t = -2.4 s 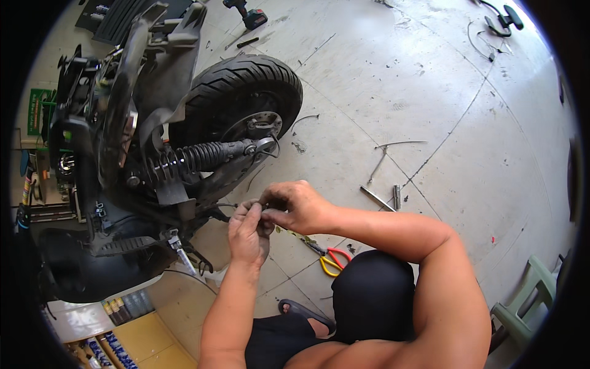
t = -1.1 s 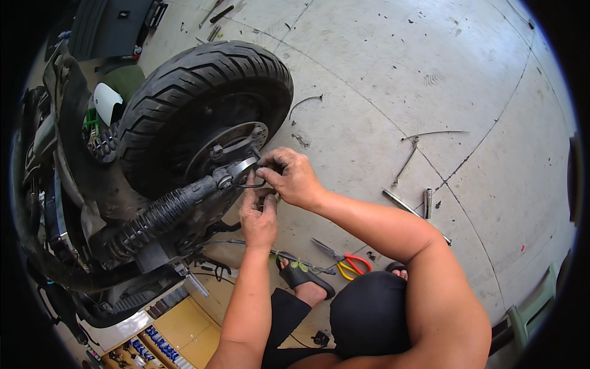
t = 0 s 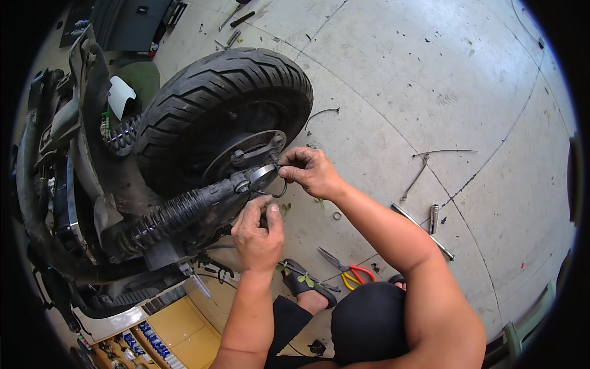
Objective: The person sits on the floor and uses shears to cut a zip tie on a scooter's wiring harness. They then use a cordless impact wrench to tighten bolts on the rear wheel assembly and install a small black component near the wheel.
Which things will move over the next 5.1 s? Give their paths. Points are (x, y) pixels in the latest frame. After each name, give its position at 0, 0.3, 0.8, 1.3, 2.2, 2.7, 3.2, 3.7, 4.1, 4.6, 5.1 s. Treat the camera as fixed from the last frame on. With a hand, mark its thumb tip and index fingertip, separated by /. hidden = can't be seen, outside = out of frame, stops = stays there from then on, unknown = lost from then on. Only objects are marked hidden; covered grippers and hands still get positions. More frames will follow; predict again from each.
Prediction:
left hand: (271, 207)/(265, 193) (267, 180)/(259, 162) (277, 187)/(263, 169) (272, 185)/(263, 169) (273, 191)/(266, 170) (273, 193)/(266, 171) (276, 192)/(266, 170) (276, 193)/(265, 169) (276, 193)/(266, 169) (274, 191)/(264, 169) (265, 175)/(251, 164)
right hand: (279, 171)/(282, 166) (280, 166)/(281, 158) (277, 165)/(278, 159) (279, 164)/(275, 158) (273, 163)/(278, 155) (272, 163)/(277, 154) (273, 160)/(285, 144) (270, 156)/(276, 157) (271, 160)/(272, 166) (271, 161)/(271, 163) (259, 158)/(258, 160)

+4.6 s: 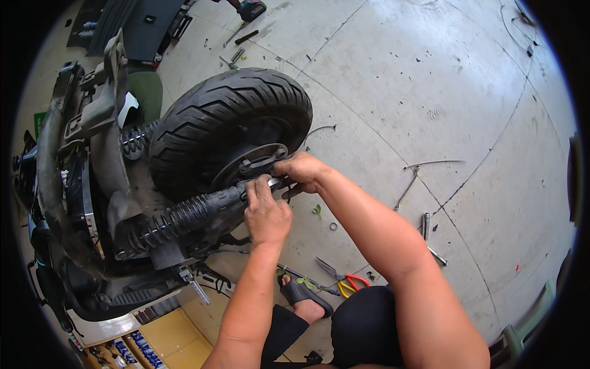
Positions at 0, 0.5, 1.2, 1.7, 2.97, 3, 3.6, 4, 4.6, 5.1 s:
left hand: (277, 200)/(267, 179) (268, 184)/(255, 174) (271, 184)/(262, 172) (275, 186)/(261, 175) (275, 173)/(269, 169) (275, 173)/(269, 170) (331, 265)/(330, 251) (298, 220)/(295, 210) (275, 195)/(271, 181) (274, 185)/(283, 189)
right hand: (273, 172)/(274, 174) (262, 169)/(261, 171) (274, 167)/(271, 171) (273, 170)/(270, 173) (273, 160)/(266, 166) (273, 160)/(266, 166) (272, 165)/(270, 165) (275, 164)/(276, 164) (277, 167)/(277, 166) (273, 167)/(272, 169)

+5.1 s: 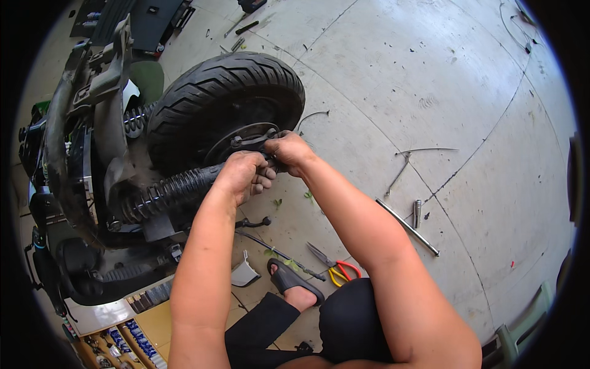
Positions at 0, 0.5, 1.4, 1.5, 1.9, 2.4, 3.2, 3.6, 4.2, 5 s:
left hand: (264, 163)/(273, 168) (263, 155)/(270, 159) (258, 149)/(265, 153) (259, 148)/(267, 153) (263, 146)/(267, 154) (251, 132)/(267, 153) (253, 136)/(266, 153) (253, 138)/(263, 157) (258, 142)/(264, 152) (262, 143)/(269, 155)
right hand: (265, 147)/(264, 149) (263, 146)/(266, 149) (261, 144)/(271, 137) (261, 144)/(271, 136) (259, 147)/(265, 141) (264, 147)/(266, 143) (265, 147)/(270, 141) (258, 147)/(257, 147) (256, 145)/(261, 151) (259, 144)/(265, 148)

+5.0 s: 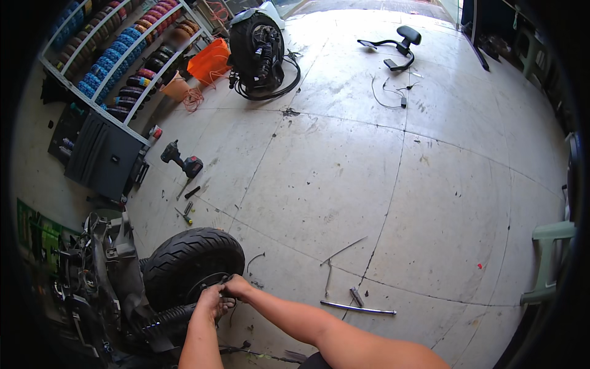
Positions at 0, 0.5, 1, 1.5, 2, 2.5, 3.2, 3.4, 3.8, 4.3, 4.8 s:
left hand: (221, 287)/(228, 294) (219, 284)/(226, 291) (218, 285)/(224, 291) (220, 285)/(225, 293) (215, 285)/(222, 291) (218, 287)/(228, 294) (223, 297)/(230, 301) (227, 294)/(234, 298) (226, 301)/(229, 299) (222, 303)/(220, 295) outside/(272, 362)
right hand: (220, 288)/(225, 290) (217, 288)/(221, 291) (214, 287)/(224, 288) (218, 287)/(224, 290) (215, 287)/(219, 290) (224, 289)/(224, 288) (224, 289)/(224, 290) (223, 288)/(223, 291) (226, 289)/(226, 289) (230, 286)/(227, 286) (276, 300)/(281, 307)

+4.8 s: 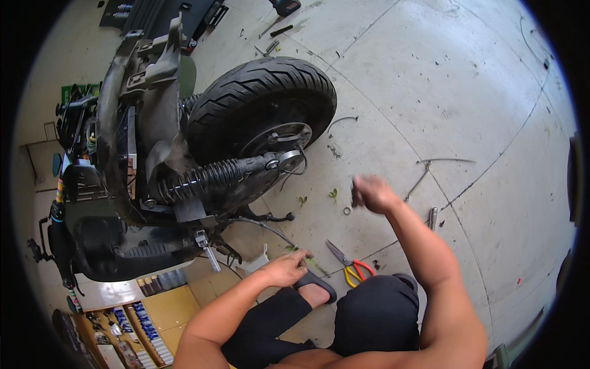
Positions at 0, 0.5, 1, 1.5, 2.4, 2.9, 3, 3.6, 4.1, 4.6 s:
black brake caliper with hose: hidden hidden hidden (322, 344) (253, 328) (320, 264) (343, 247) (337, 139) (329, 146) (355, 111)
left hand: (307, 267)/(312, 255) (332, 269)/(337, 260) (242, 291)/(243, 284) (296, 342)/(294, 340) (246, 325)/(255, 327) (298, 259)/(321, 264) (320, 236)/(338, 238) (281, 174)/(293, 171) (338, 172)/(336, 161) (355, 150)/(333, 122)
right hand: (353, 183)/(354, 193) (371, 223)/(381, 231) (332, 234)/(343, 230) (263, 282)/(283, 277) (296, 290)/(304, 280) (347, 253)/(290, 224) (362, 249)/(295, 223) (343, 154)/(326, 136) (344, 140)/(310, 103) (361, 115)/(333, 95)

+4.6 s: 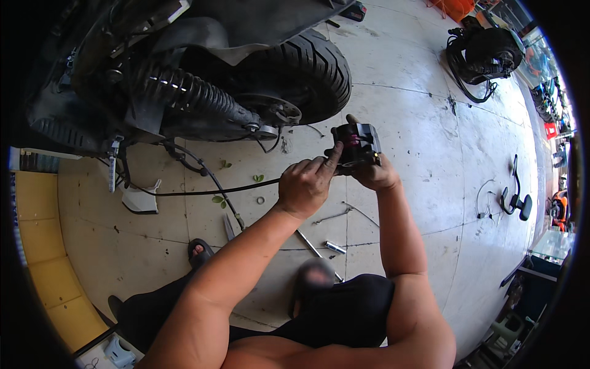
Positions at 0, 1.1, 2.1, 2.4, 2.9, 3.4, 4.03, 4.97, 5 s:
shears with red and yellow handles: (230, 229) (230, 229) (278, 241) (301, 242) (372, 216) (369, 224) (354, 220) (344, 230) (344, 229)
black brake caliper with hose: (355, 146) (311, 196) (301, 197) (314, 168) (332, 165) (332, 159) (327, 165) (319, 180) (318, 179)
left hand: (330, 171)/(340, 142) (295, 171)/(316, 170) (287, 168)/(295, 175) (303, 154)/(304, 150) (325, 149)/(328, 151) (322, 144)/(318, 144) (319, 151)/(312, 152) (313, 170)/(306, 167) (311, 169)/(305, 166)
right hand: (372, 162)/(350, 120) (344, 220)/(342, 196) (273, 257)/(268, 245) (308, 257)/(304, 238) (369, 243)/(370, 214) (366, 242)/(366, 218) (349, 231)/(350, 213) (345, 245)/(339, 218) (344, 244)/(338, 218)

